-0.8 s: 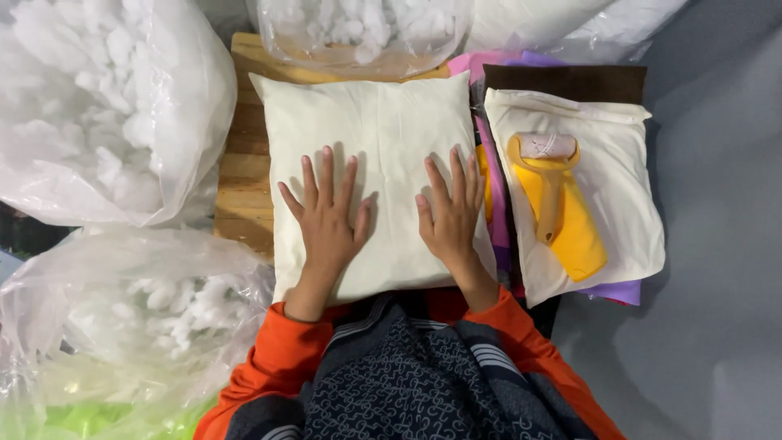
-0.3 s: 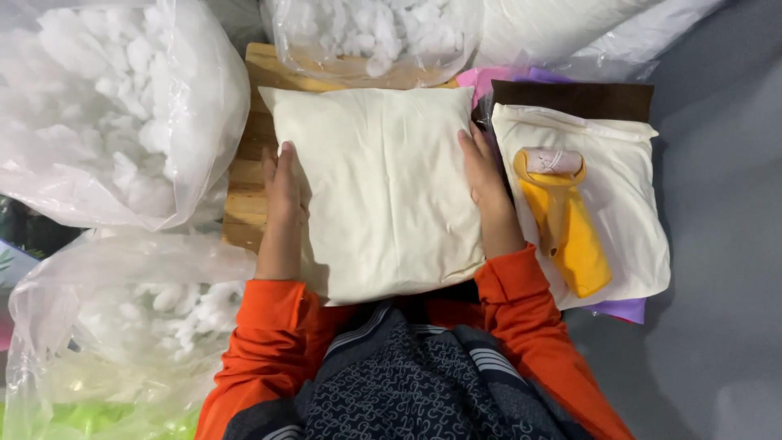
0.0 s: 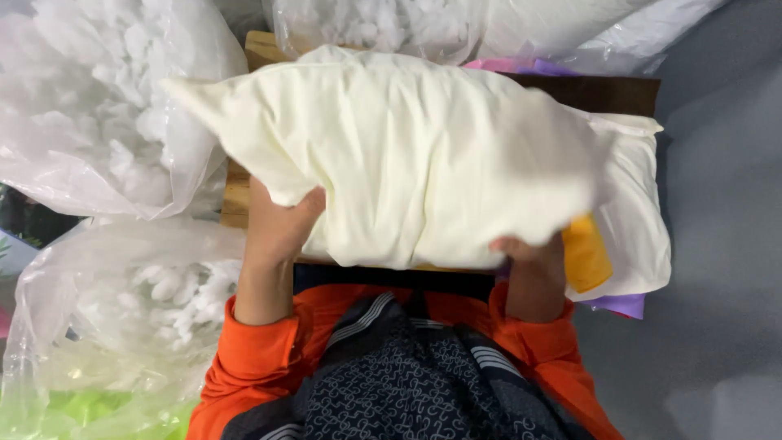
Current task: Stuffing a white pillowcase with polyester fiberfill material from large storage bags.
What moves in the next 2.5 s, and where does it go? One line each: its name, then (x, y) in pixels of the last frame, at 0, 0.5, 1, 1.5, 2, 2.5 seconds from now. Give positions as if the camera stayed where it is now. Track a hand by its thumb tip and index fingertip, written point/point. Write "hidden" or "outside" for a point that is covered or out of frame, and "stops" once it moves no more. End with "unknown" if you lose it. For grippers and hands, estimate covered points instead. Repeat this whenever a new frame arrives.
white stuffed pillow: (397, 161) (420, 202) (418, 160) (388, 167) stops
left hand: (325, 187)/(307, 139) (327, 225)/(286, 161) (231, 251)/(238, 220) (403, 189)/(393, 134) (393, 161)/(395, 111) (386, 143)/(382, 112)
right hand: (464, 159)/(488, 129) (481, 186)/(492, 146) (516, 242)/(503, 223) (465, 192)/(465, 145) (418, 180)/(411, 137) (395, 157)/(391, 125)

